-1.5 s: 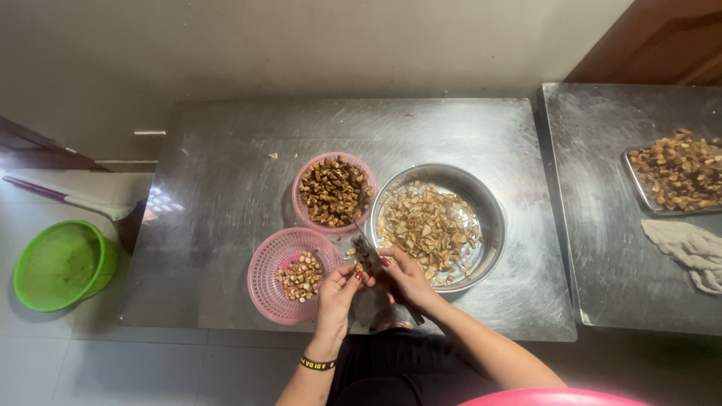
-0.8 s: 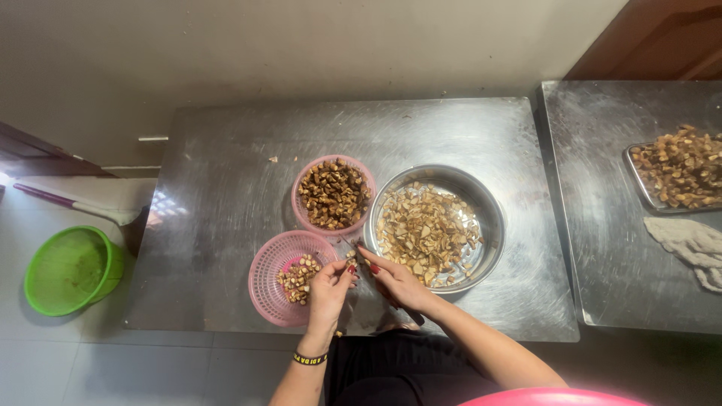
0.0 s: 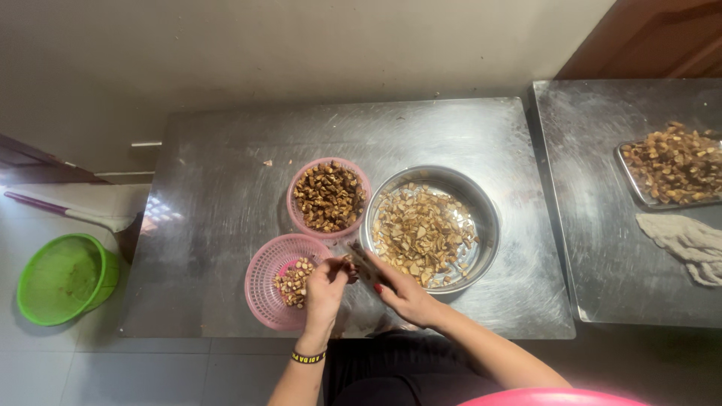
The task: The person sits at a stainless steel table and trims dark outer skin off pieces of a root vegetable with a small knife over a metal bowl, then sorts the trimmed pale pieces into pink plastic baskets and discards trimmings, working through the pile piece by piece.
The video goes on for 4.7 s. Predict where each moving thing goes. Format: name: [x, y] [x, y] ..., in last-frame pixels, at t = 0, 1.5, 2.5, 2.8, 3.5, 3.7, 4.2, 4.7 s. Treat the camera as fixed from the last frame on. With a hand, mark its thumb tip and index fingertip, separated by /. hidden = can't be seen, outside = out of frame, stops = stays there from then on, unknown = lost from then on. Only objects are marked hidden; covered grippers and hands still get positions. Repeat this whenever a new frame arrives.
small kitchen knife: [381, 279] [431, 258] [451, 252] [440, 266] [429, 256] [427, 259] [447, 269] [459, 265]
small brown root piece: [351, 267] [406, 239] [412, 235] [414, 231] [403, 238] [402, 236] [420, 233] hidden
left hand: [347, 267]/[350, 253] [414, 238]/[418, 231] [416, 235]/[419, 231] [413, 230]/[419, 223] [404, 232]/[414, 226] [409, 232]/[419, 229] [419, 235]/[424, 227] [375, 207]/[377, 203]
right hand: [379, 286]/[370, 250] [428, 263]/[424, 231] [449, 242]/[436, 227] [434, 259]/[426, 227] [427, 264]/[423, 229] [424, 264]/[422, 235] [444, 248]/[431, 231] [452, 243]/[442, 219]

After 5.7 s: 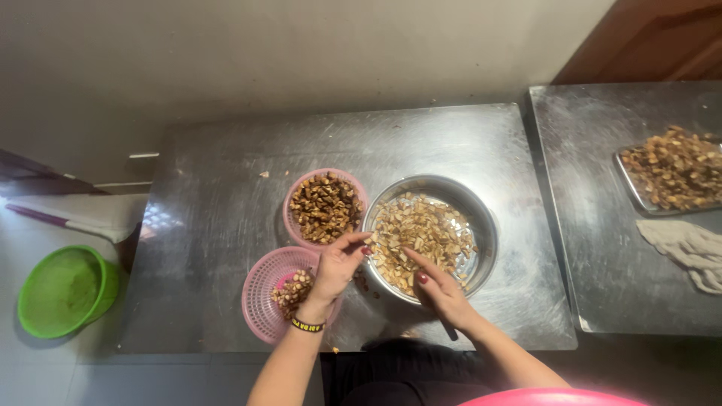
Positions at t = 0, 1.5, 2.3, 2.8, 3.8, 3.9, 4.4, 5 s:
small kitchen knife: [426, 293] [419, 273] [442, 282] [430, 282] [438, 289] [437, 290] [444, 283] [437, 288]
small brown root piece: [369, 242] [397, 260] [411, 251] [403, 253] [408, 252] [410, 252] [409, 245] [408, 251]
left hand: [368, 248]/[372, 230] [400, 263]/[402, 253] [403, 256]/[406, 246] [401, 263]/[407, 252] [406, 253]/[410, 246] [409, 255]/[411, 247] [406, 247]/[409, 240] [408, 254]/[410, 245]
right hand: [420, 278]/[408, 249] [417, 281]/[413, 250] [434, 260]/[423, 237] [429, 282]/[416, 250] [430, 274]/[415, 251] [430, 270]/[415, 252] [436, 265]/[423, 237] [429, 266]/[414, 250]

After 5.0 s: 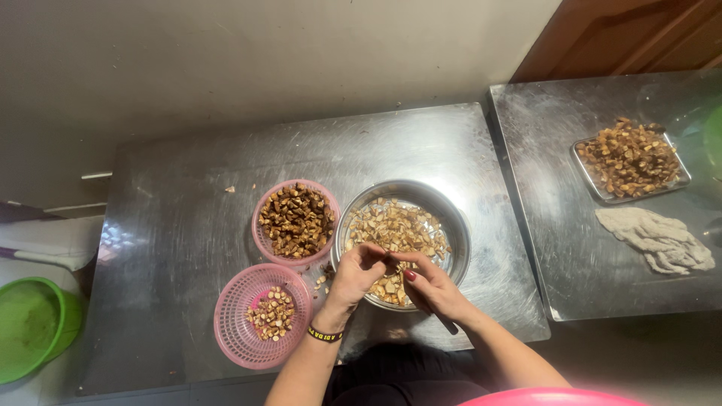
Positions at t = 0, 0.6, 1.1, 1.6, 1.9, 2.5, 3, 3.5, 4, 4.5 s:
small kitchen knife: [419, 293] [429, 282] [422, 287] [427, 283] [435, 268] [440, 267] [391, 273] [407, 284] [391, 267] [399, 277]
small brown root piece: hidden hidden hidden hidden hidden hidden [355, 236] [374, 243] [371, 248] [377, 251]
left hand: [387, 261]/[389, 251] [388, 256]/[390, 248] [391, 263]/[393, 260] [405, 261]/[408, 255] [393, 255]/[398, 245] [307, 222]/[305, 218] [356, 231]/[362, 220] [372, 240]/[379, 229] [376, 247]/[380, 232] [379, 253]/[382, 239]
right hand: [409, 272]/[393, 256] [420, 261]/[408, 236] [422, 277]/[399, 260] [428, 271]/[413, 258] [434, 256]/[419, 241] [438, 248]/[422, 258] [392, 278]/[380, 245] [404, 270]/[393, 240] [392, 276]/[387, 243] [395, 271]/[386, 244]

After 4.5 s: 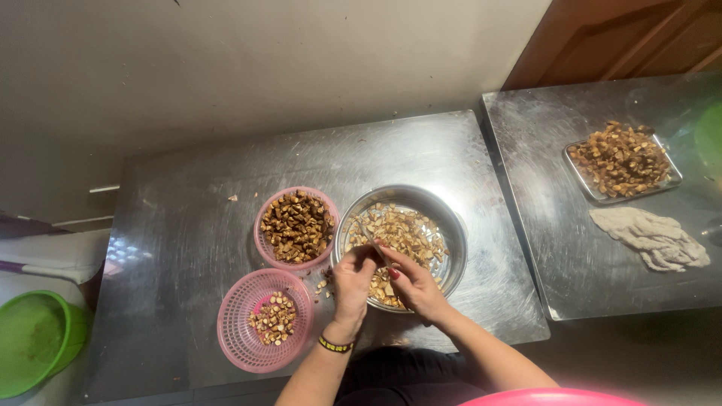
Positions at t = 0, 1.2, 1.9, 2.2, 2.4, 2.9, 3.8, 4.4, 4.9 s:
small kitchen knife: [395, 277] [422, 272] [395, 265] [408, 278] [389, 268] [411, 258] [417, 274] [404, 281] [390, 268]
right hand: [391, 272]/[382, 246] [416, 251]/[406, 228] [400, 263]/[384, 248] [399, 267]/[393, 235] [391, 278]/[385, 243] [413, 250]/[398, 239] [407, 257]/[398, 233] [396, 266]/[385, 245] [392, 277]/[386, 246]

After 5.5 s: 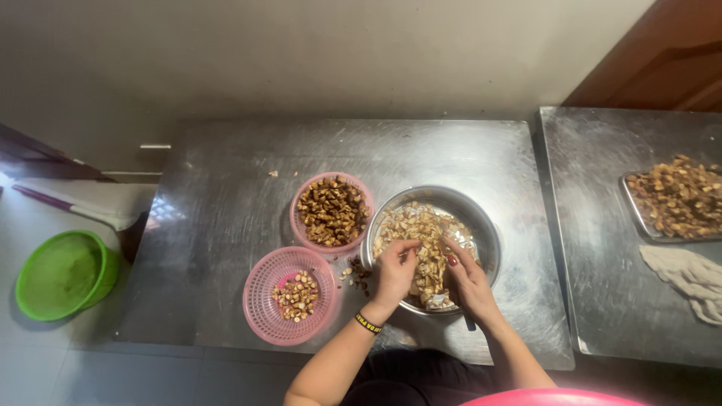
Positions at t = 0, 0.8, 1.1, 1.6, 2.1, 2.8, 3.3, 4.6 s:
small kitchen knife: [453, 283] [452, 286] [446, 289] [417, 271] [419, 270] [418, 268] [419, 267] [438, 258]
small brown root piece: hidden hidden [334, 224] [399, 241] [400, 252] [399, 250] [400, 247] [419, 234]
left hand: [415, 246]/[419, 237] [320, 218]/[318, 220] [340, 221]/[341, 210] [395, 247]/[403, 231] [403, 255]/[408, 241] [402, 253]/[408, 239] [404, 247]/[410, 236] [419, 233]/[426, 226]
right hand: [451, 260]/[445, 239] [444, 264]/[437, 241] [440, 266]/[432, 243] [413, 275]/[415, 242] [416, 279]/[415, 249] [415, 278]/[418, 246] [420, 280]/[419, 244] [440, 251]/[428, 233]

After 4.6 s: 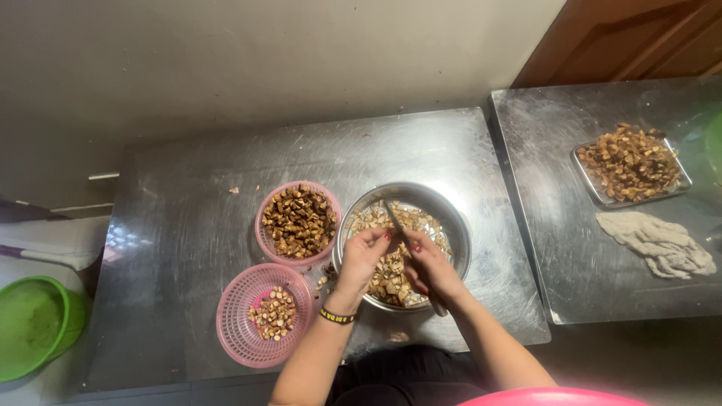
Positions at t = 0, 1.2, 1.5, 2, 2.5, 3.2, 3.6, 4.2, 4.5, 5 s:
small kitchen knife: [412, 255] [405, 258] [411, 258] [426, 274] [425, 274] [370, 275] [363, 291] [347, 299] [340, 298] [352, 292]
small brown root piece: hidden hidden hidden hidden [327, 230] [334, 261] [339, 278] [333, 297] [328, 301] [327, 288]
left hand: [390, 233]/[396, 225] [386, 231]/[395, 225] [396, 235]/[403, 227] [351, 223]/[354, 213] [335, 229]/[331, 216] [337, 253]/[358, 242] [335, 279]/[349, 255] [332, 294]/[343, 285] [328, 292]/[342, 297] [327, 285]/[331, 278]
right hand: [412, 248]/[400, 231] [404, 261]/[400, 232] [409, 257]/[404, 232] [420, 253]/[412, 229] [418, 254]/[411, 228] [376, 288]/[367, 251] [369, 305]/[357, 268] [355, 312]/[342, 283] [349, 307]/[336, 286] [340, 271]/[329, 253]

